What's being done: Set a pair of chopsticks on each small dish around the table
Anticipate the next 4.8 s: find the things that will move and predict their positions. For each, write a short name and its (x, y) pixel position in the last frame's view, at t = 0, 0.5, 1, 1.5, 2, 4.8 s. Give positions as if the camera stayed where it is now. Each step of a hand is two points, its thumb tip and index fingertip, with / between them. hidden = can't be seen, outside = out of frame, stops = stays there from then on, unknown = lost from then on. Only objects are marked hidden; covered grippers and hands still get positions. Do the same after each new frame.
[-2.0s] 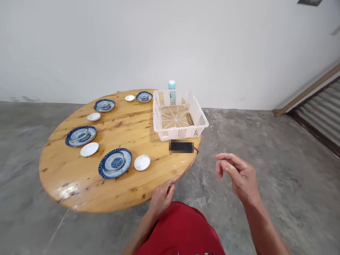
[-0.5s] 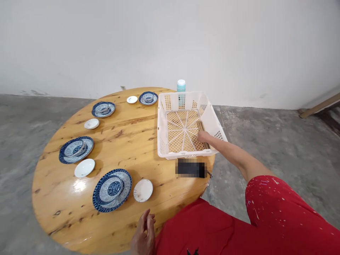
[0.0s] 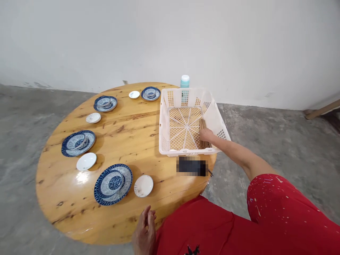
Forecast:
bundle of wooden chopsticks: (205, 134) (204, 134) (203, 134) (201, 133) (199, 135) (162, 186)
left hand: (151, 213)/(151, 208) (152, 214)/(150, 210) (152, 212)/(151, 208) (152, 212)/(151, 208) (152, 215)/(152, 208) (167, 191)/(154, 173)
right hand: (201, 138)/(201, 134) (199, 137)/(200, 133) (199, 136)/(201, 133) (199, 135)/(202, 133) (194, 137)/(199, 136) (162, 188)/(162, 179)

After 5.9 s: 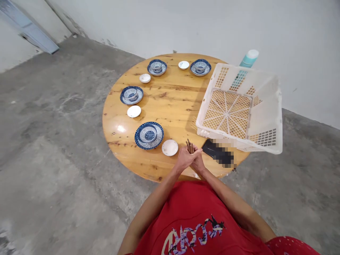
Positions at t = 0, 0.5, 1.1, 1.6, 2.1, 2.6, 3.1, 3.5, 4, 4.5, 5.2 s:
bundle of wooden chopsticks: (191, 151) (179, 159) (175, 161) (168, 163) (153, 164) (155, 169) (164, 185) (162, 193) (163, 201) (158, 195) (118, 177)
pair of wooden chopsticks: hidden hidden hidden hidden (170, 162) (168, 173) (180, 192) (178, 201) (177, 204) (170, 195) (141, 174)
left hand: (202, 151)/(197, 153) (180, 148)/(185, 151) (173, 148)/(179, 150) (168, 152)/(174, 152) (159, 155)/(164, 156) (163, 164)/(169, 164) (174, 179)/(177, 176) (173, 186)/(176, 182) (172, 193)/(176, 188) (165, 187)/(171, 180) (123, 173)/(133, 171)
right hand: (184, 154)/(186, 154) (173, 166)/(180, 169) (176, 164)/(177, 167) (175, 165)/(176, 171) (171, 171)/(171, 176) (170, 184)/(168, 189) (182, 201)/(182, 205) (181, 210)/(178, 210) (180, 212)/(179, 211) (173, 205)/(174, 194) (142, 183)/(144, 184)

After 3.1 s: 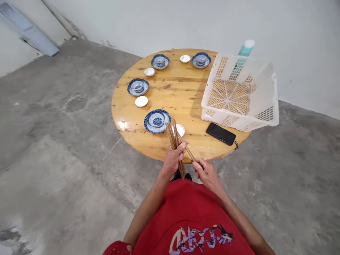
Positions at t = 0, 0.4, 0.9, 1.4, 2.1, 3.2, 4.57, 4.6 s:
bundle of wooden chopsticks: (177, 150) (176, 155) (177, 163) (172, 160) (135, 150) (110, 140) (93, 114) (94, 114)
pair of wooden chopsticks: (191, 155) (190, 160) (189, 164) (183, 159) (156, 148) (175, 129) stops
left hand: (186, 143)/(188, 144) (186, 148)/(187, 148) (185, 155)/(187, 154) (178, 152)/(182, 149) (140, 144)/(147, 145) (116, 134)/(122, 134) (100, 111)/(107, 111) (100, 111)/(107, 111)
right hand: (193, 163)/(193, 168) (194, 169)/(190, 172) (192, 173)/(190, 175) (186, 168)/(185, 164) (156, 156)/(157, 159) (174, 130)/(177, 133) stops

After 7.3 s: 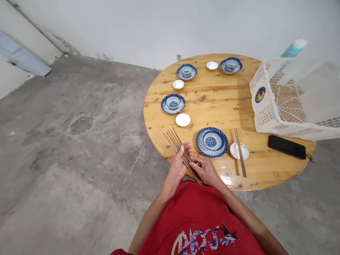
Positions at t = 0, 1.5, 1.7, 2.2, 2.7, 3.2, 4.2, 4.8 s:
bundle of wooden chopsticks: (184, 156) (164, 153) (169, 152) (160, 154) (134, 148) (99, 144) (119, 95) (129, 83)
pair of wooden chopsticks: hidden (176, 164) (182, 163) (173, 157) (146, 151) (142, 149) (180, 121) (180, 120)
left hand: (186, 146)/(188, 144) (170, 143)/(176, 143) (176, 143)/(181, 144) (165, 145)/(169, 145) (139, 140)/(145, 140) (101, 135)/(110, 135) (125, 92)/(128, 96) (135, 80)/(138, 84)
right hand: (191, 162)/(193, 168) (176, 173)/(177, 179) (183, 173)/(186, 180) (178, 168)/(179, 168) (151, 160)/(153, 162) (139, 152)/(142, 159) (176, 122)/(176, 126) (177, 120)/(178, 124)

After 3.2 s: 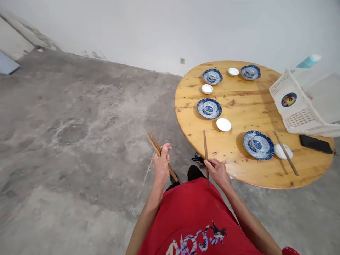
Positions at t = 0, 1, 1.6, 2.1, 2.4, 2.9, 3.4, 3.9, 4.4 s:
bundle of wooden chopsticks: (163, 157) (164, 99) (170, 86) (171, 83) (172, 83) (173, 83) (171, 84) stops
pair of wooden chopsticks: (206, 157) (223, 130) stops
left hand: (167, 147)/(170, 146) (170, 97)/(171, 100) (177, 84)/(177, 88) (177, 81)/(177, 85) (179, 82)/(179, 86) (180, 83)/(179, 87) (178, 83)/(178, 87) stops
right hand: (205, 161)/(207, 168) (221, 126)/(219, 131) stops

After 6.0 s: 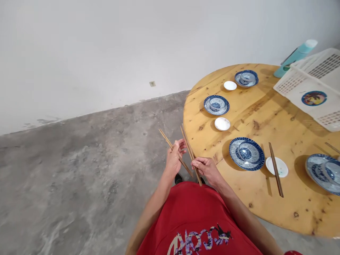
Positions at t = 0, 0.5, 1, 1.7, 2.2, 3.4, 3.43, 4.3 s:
bundle of wooden chopsticks: (175, 152) (150, 146) (151, 122) (168, 92) (176, 83) (190, 74) (191, 74) (203, 86)
pair of wooden chopsticks: (191, 154) (164, 155) (162, 128) (176, 100) (180, 90) (189, 81) (190, 81) (201, 95)
left hand: (179, 141)/(185, 141) (156, 136)/(164, 138) (157, 114)/(163, 118) (174, 87)/(177, 94) (183, 80)/(185, 86) (198, 71)/(198, 77) (199, 72)/(198, 78) (211, 86)/(209, 92)
right hand: (192, 162)/(193, 168) (164, 159)/(166, 166) (163, 131)/(167, 140) (176, 101)/(177, 109) (179, 92)/(177, 102) (187, 82)/(184, 85) (188, 82)/(185, 85) (197, 98)/(196, 101)

